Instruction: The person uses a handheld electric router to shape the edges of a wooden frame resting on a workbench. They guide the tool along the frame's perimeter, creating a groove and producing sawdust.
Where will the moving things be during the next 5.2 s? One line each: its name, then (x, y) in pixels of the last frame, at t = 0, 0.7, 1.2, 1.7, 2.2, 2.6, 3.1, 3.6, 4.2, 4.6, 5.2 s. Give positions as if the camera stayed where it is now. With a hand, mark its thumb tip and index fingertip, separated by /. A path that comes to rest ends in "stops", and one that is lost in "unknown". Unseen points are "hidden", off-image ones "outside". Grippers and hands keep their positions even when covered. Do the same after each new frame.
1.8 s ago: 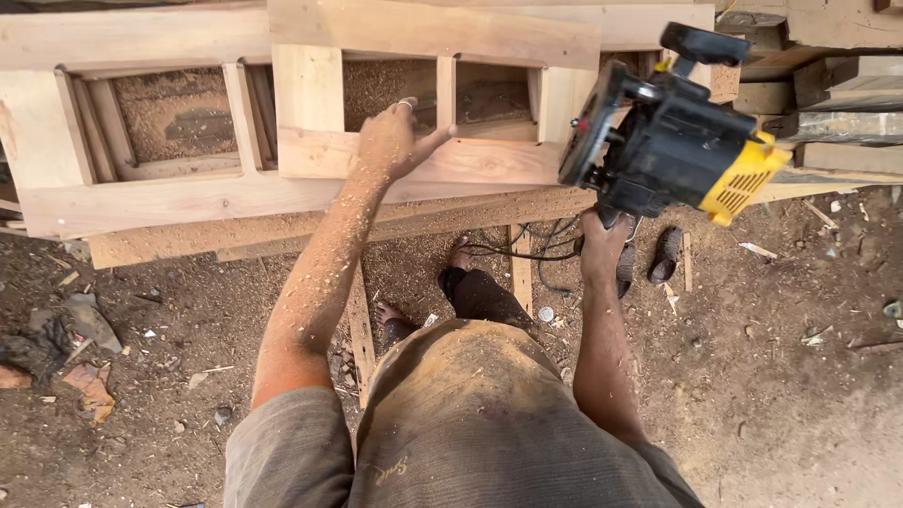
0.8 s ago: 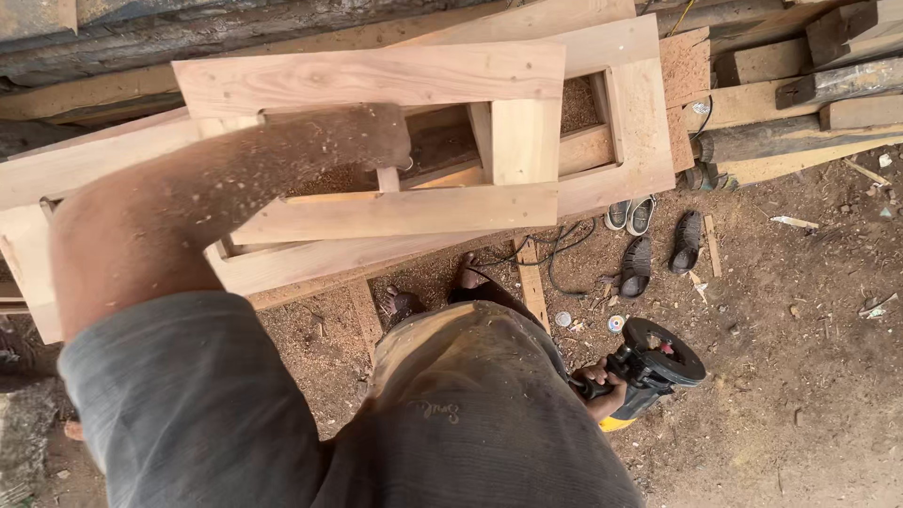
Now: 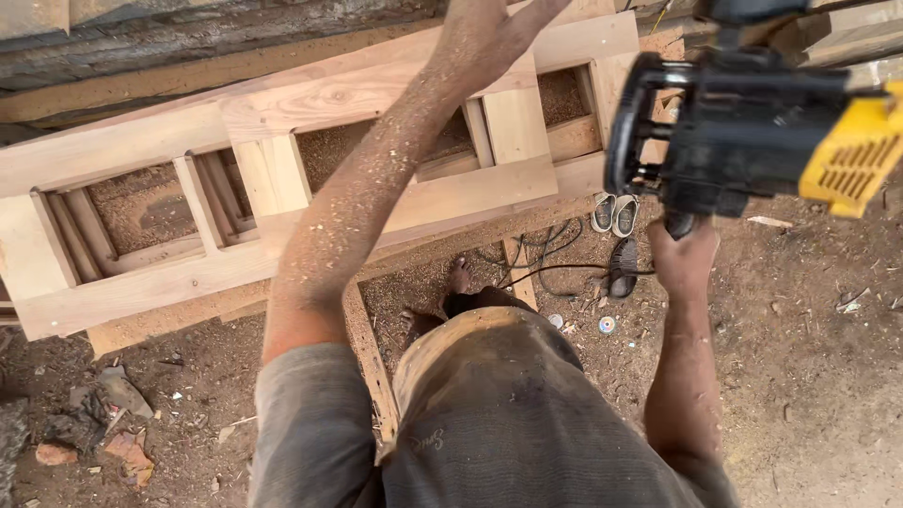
yellow and black electric router: (755, 134) (443, 107) (474, 69) (482, 58) (493, 62) (507, 88) (513, 106) (511, 64) (533, 91) (529, 85) (479, 106)
small wooden frame with two openings: (392, 147) (348, 160) (356, 137) (360, 134) (365, 132) (369, 131) (366, 134) (366, 136) (375, 129) (377, 124) (386, 130)
left hand: (565, 1)/outside (368, 93)/(351, 90) (399, 195)/(343, 149) (393, 221)/(348, 169) (397, 216)/(348, 170) (397, 217)/(349, 169) (398, 215)/(348, 169) (400, 220)/(348, 169) (385, 209)/(338, 160) (380, 212)/(331, 166) (388, 209)/(340, 167)
right hand: (656, 228)/(661, 227) (511, 137)/(511, 91) (524, 108)/(531, 65) (524, 100)/(543, 56) (536, 111)/(551, 57) (543, 147)/(570, 89) (548, 174)/(572, 116) (548, 126)/(569, 100) (571, 161)/(588, 102) (564, 160)/(588, 103) (520, 170)/(533, 122)

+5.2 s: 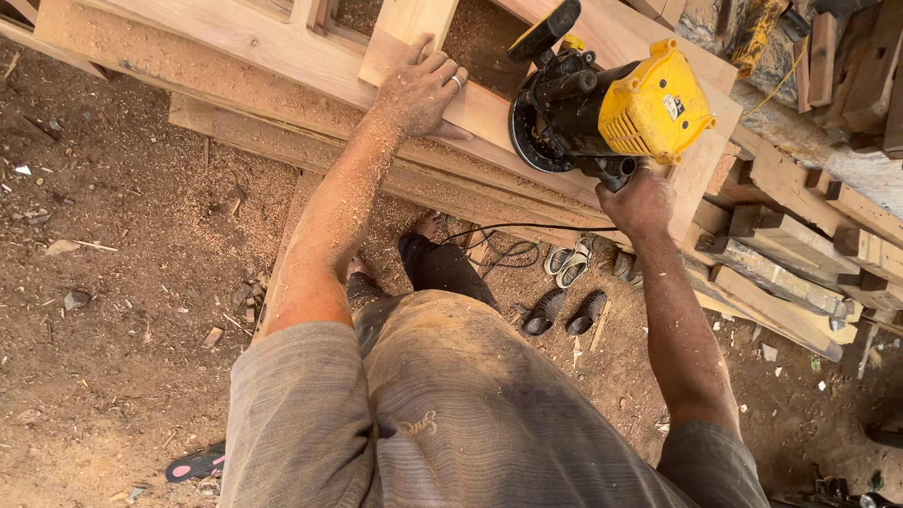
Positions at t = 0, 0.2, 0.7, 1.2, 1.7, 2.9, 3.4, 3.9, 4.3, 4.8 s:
yellow and black electric router: (607, 113) (597, 104) (608, 101) (616, 78) (640, 35) (644, 22) (650, 30) (668, 46) (676, 60) (657, 86)
small wooden frame with two openings: (536, 71) (538, 66) (543, 66) (544, 54) (542, 55) (549, 55) (538, 56) (526, 61) (515, 61) (509, 64)
left hand: (469, 140)/(456, 68) (468, 142)/(459, 70) (478, 143)/(469, 70) (499, 154)/(480, 86) (498, 156)/(484, 91) (552, 118)/(530, 61) (530, 161)/(524, 63) (511, 164)/(504, 70) (505, 165)/(493, 68) (478, 157)/(460, 84)
right hand: (600, 189)/(637, 159) (595, 181)/(632, 150) (597, 177)/(635, 150) (605, 157)/(653, 122) (617, 121)/(655, 107) (621, 108)/(661, 93) (631, 120)/(679, 96) (642, 135)/(677, 128) (642, 139)/(680, 139) (626, 169)/(662, 161)

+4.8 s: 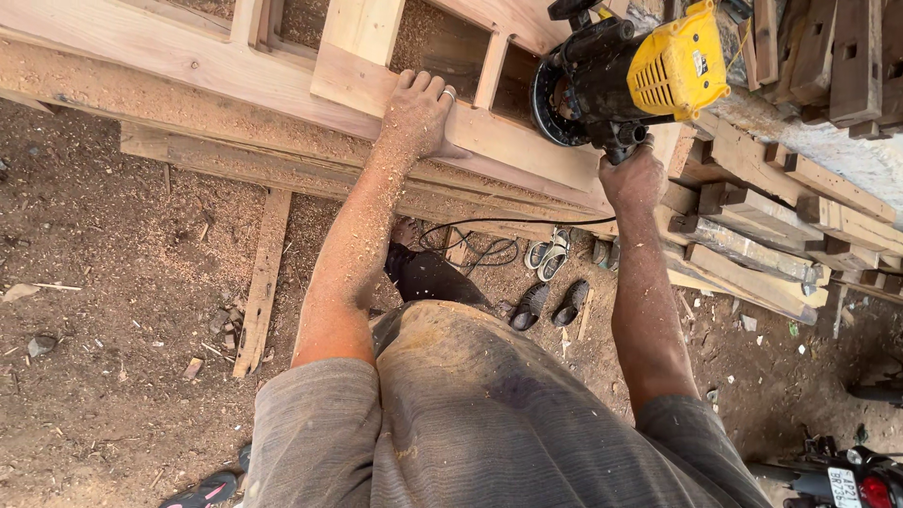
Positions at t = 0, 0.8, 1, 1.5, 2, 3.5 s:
yellow and black electric router: (626, 79) (607, 120) (593, 115) (530, 97) (500, 93) (515, 43)
small wooden frame with two openings: (488, 69) (483, 62) (478, 64) (474, 67) (461, 60) (461, 67)
left hand: (466, 161)/(442, 92) (424, 144)/(398, 64) (419, 144)/(392, 67) (414, 147)/(392, 67) (404, 137)/(382, 62) (402, 146)/(377, 73)
right hand: (605, 160)/(637, 149) (584, 198)/(614, 191) (578, 191)/(608, 175) (533, 177)/(564, 144) (513, 170)/(544, 160) (538, 113)/(574, 103)

